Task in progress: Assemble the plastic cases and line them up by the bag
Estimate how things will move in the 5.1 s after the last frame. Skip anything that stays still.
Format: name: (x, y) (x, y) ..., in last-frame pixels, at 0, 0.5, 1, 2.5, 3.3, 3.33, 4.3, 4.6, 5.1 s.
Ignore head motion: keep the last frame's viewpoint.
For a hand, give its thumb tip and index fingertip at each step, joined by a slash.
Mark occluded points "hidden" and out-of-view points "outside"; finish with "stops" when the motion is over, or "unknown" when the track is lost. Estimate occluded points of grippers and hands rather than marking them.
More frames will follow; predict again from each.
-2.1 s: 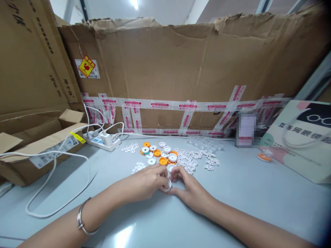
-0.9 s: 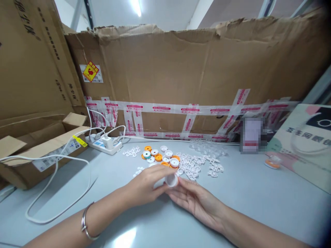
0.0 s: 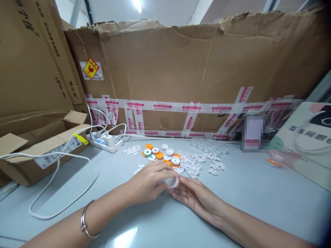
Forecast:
white round plastic case lid: (173, 181) (173, 180) (174, 178) (168, 165) (175, 177) stops
left hand: (167, 183)/(181, 178) (172, 185)/(177, 173) (174, 185)/(179, 171) (170, 168)/(172, 158) (177, 187)/(178, 171) (177, 187)/(178, 171) (174, 187)/(176, 177) (174, 188)/(176, 176) (176, 185)/(179, 174)

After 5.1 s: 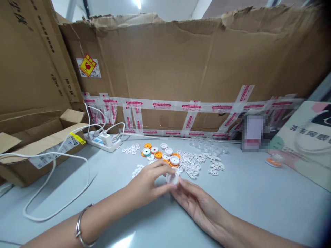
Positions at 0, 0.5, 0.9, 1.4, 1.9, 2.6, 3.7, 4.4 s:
white round plastic case lid: (172, 179) (172, 179) (173, 180) (172, 179) (168, 171) (171, 176) (175, 180) (173, 182)
left hand: (175, 187)/(179, 175) (176, 186)/(177, 175) (174, 188)/(178, 176) (175, 186)/(178, 176) (169, 166)/(172, 168) (173, 173)/(176, 171) (175, 182)/(177, 176) (172, 187)/(180, 179)
right hand: (180, 179)/(174, 176) (179, 179)/(173, 176) (179, 181)/(174, 180) (179, 179)/(174, 175) (180, 178)/(172, 175) (180, 177)/(174, 175) (179, 180)/(174, 178) (179, 183)/(174, 183)

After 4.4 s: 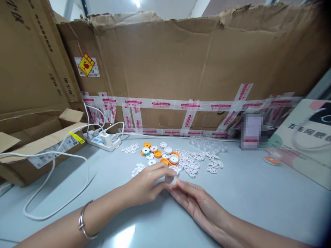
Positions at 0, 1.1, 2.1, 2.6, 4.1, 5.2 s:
white round plastic case lid: (171, 180) (154, 182) hidden hidden hidden hidden
orange round plastic case base: hidden (175, 175) (173, 181) stops
left hand: (170, 185)/(178, 177) (155, 185)/(160, 182) (173, 186)/(177, 173) (171, 183)/(174, 178) (169, 183)/(171, 185) (168, 179)/(170, 182)
right hand: (178, 180)/(173, 181) (181, 175)/(176, 173) (179, 179)/(172, 179) (179, 178)/(173, 178) (176, 179)/(171, 181) (177, 180)/(172, 182)

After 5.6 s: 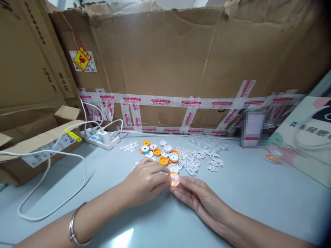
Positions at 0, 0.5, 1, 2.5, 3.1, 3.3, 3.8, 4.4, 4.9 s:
white round plastic case lid: hidden (156, 186) (161, 176) (172, 180) (172, 184) (171, 185) (173, 189) (172, 183) (173, 181)
left hand: (168, 181)/(172, 183) (161, 180)/(165, 174) (162, 182)/(167, 176) (171, 186)/(180, 175) (169, 188)/(177, 184) (166, 188)/(176, 188) (172, 194)/(179, 188) (171, 190)/(181, 180) (170, 183)/(178, 177)
right hand: (178, 178)/(174, 179) (179, 177)/(174, 178) (179, 177)/(174, 179) (178, 177)/(173, 182) (178, 181)/(173, 186) (177, 182)/(172, 188) (174, 185)/(176, 191) (179, 177)/(174, 179) (179, 178)/(175, 177)

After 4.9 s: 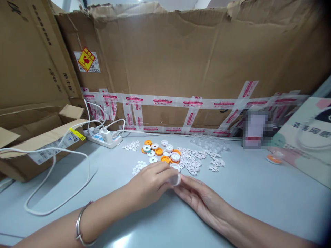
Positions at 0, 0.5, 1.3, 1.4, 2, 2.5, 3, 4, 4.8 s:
white round plastic case lid: (175, 179) (175, 180) (177, 180) (177, 184) (185, 183) (184, 185) (171, 194) (182, 186) (181, 181)
orange round plastic case base: hidden hidden (179, 185) (178, 189) (185, 188) (183, 191) (172, 198) hidden (180, 176)
left hand: (172, 181)/(180, 176) (173, 184)/(178, 177) (177, 186)/(184, 177) (178, 189)/(185, 181) (178, 190)/(188, 178) (176, 190)/(186, 183) (170, 201)/(168, 195) (176, 189)/(186, 178) (179, 184)/(181, 177)
right hand: (181, 176)/(177, 175) (184, 176)/(179, 177) (182, 186)/(182, 187) (184, 191)/(180, 183) (192, 190)/(186, 179) (191, 195)/(185, 185) (179, 197)/(174, 197) (178, 186)/(170, 182) (180, 186)/(174, 180)

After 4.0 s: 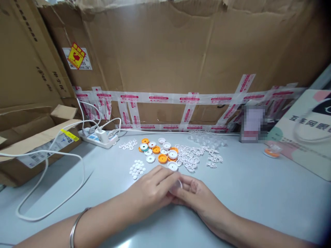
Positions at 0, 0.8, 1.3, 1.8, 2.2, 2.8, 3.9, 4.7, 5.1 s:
white round plastic case lid: (177, 185) (176, 180) (174, 180) (173, 177) (172, 179) (176, 173) (175, 176) (171, 175) (171, 178)
left hand: (171, 188)/(181, 176) (174, 184)/(177, 176) (175, 190)/(178, 173) (169, 180)/(177, 169) (169, 182)/(176, 172) (170, 187)/(178, 167) (170, 183)/(176, 175) (170, 181)/(177, 163) (170, 183)/(175, 170)
right hand: (173, 186)/(166, 181) (175, 186)/(169, 179) (176, 179)/(166, 174) (179, 172)/(173, 174) (178, 173)/(171, 174) (179, 169)/(170, 172) (177, 171)/(170, 173) stops

